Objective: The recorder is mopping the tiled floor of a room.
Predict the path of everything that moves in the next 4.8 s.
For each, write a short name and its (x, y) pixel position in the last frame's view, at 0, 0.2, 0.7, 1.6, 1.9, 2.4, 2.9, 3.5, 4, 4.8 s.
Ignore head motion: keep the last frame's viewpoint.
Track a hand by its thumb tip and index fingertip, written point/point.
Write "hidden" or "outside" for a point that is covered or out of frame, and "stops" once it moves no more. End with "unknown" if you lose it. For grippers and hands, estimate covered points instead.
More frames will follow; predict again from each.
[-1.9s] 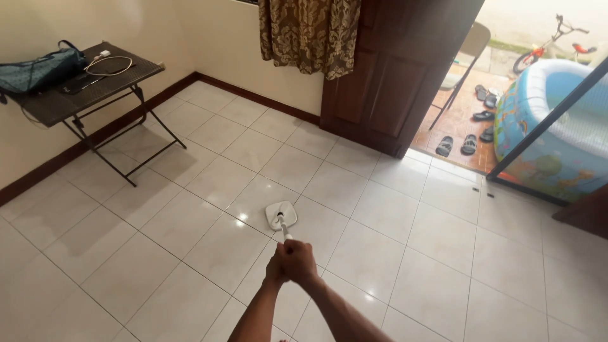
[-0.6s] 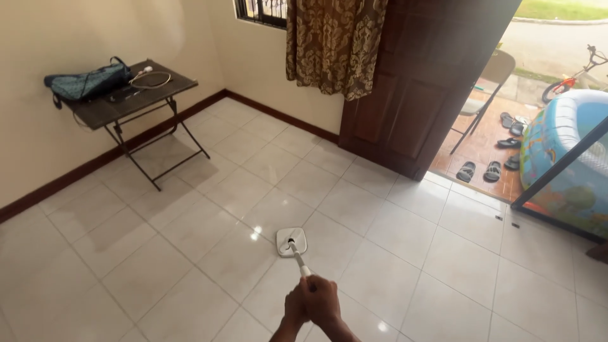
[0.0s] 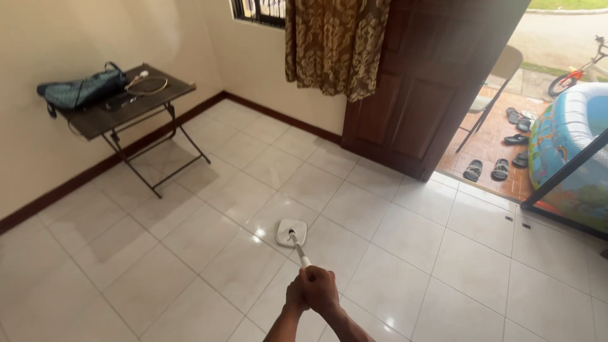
white flat mop: (295, 239) (293, 240) (292, 271) (289, 249) (288, 247) (293, 268) (293, 266) (284, 258) (286, 261) (284, 237)
left hand: (318, 291)/(311, 282) (321, 296)/(314, 286) (326, 317)/(312, 304) (314, 296)/(307, 283) (317, 299)/(309, 282) (322, 326)/(314, 312) (318, 319)/(310, 305) (313, 318)/(308, 300) (316, 325)/(310, 309) (309, 292)/(302, 280)
right hand: (302, 273)/(305, 279) (299, 284)/(302, 290) (306, 303)/(311, 314) (298, 277)/(302, 284) (296, 284)/(299, 287) (301, 308)/(302, 311) (302, 300)/(304, 306) (292, 302)/(294, 305) (296, 312)/(304, 323) (295, 267)/(296, 273)

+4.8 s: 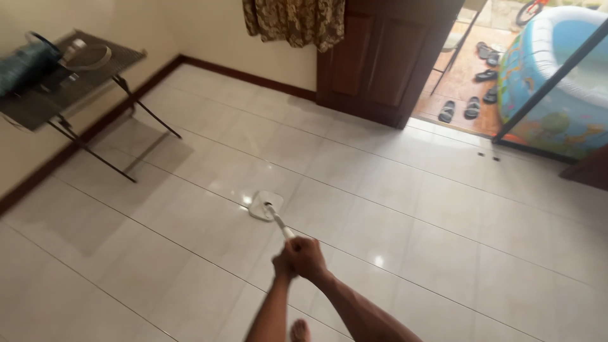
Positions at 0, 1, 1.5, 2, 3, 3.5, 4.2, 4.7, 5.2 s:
white flat mop: (272, 211) (278, 245) (257, 209) (266, 230) hidden hidden (257, 253) (252, 223) (248, 237)
left hand: (303, 260)/(295, 249) (318, 288)/(307, 273) (287, 253)/(278, 240) (301, 281)/(295, 264) unknown
right hand: (286, 242)/(288, 247) (299, 278)/(301, 286) (257, 242)/(267, 250) (278, 280)/(287, 286) unknown

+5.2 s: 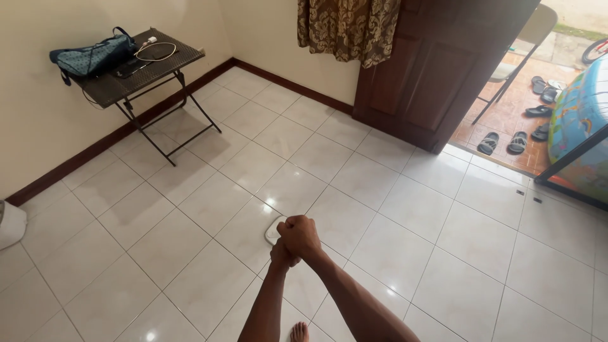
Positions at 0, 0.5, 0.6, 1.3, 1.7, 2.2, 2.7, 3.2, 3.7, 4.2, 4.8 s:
white flat mop: (276, 231) (276, 246) (275, 233) (275, 219) (283, 233) (275, 224) (279, 220) (276, 238) (274, 224) (271, 234) (272, 247)
left hand: (301, 253)/(296, 243) (302, 251)/(294, 241) (303, 246)/(295, 235) (296, 250)/(293, 249) (302, 259)/(292, 250) (304, 262)/(294, 246) (308, 267)/(297, 252) (311, 276)/(297, 259) (310, 272)/(298, 257) (301, 274)/(290, 259) (302, 270)/(296, 265)
right hand: (283, 225)/(292, 238) (283, 228)/(292, 239) (284, 226)/(293, 238) (280, 229)/(287, 240) (283, 236)/(293, 249) (286, 241)/(290, 252) (286, 248)/(292, 258) (288, 260)/(295, 271) (287, 249)/(293, 258) (279, 257)/(285, 267) (279, 260)/(283, 270)

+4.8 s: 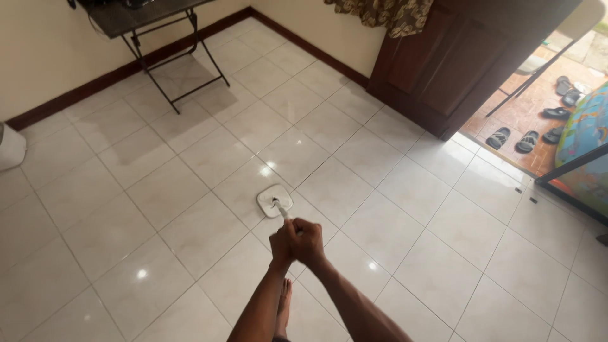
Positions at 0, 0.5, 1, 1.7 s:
white flat mop: (277, 204) (272, 169) (276, 181) (286, 190)
left hand: (302, 231)/(296, 225) (297, 210)/(291, 198) (296, 213)/(289, 205) (312, 227)/(303, 216)
right hand: (286, 218)/(289, 229) (275, 193)/(280, 202) (271, 184)/(280, 198) (295, 212)/(300, 224)

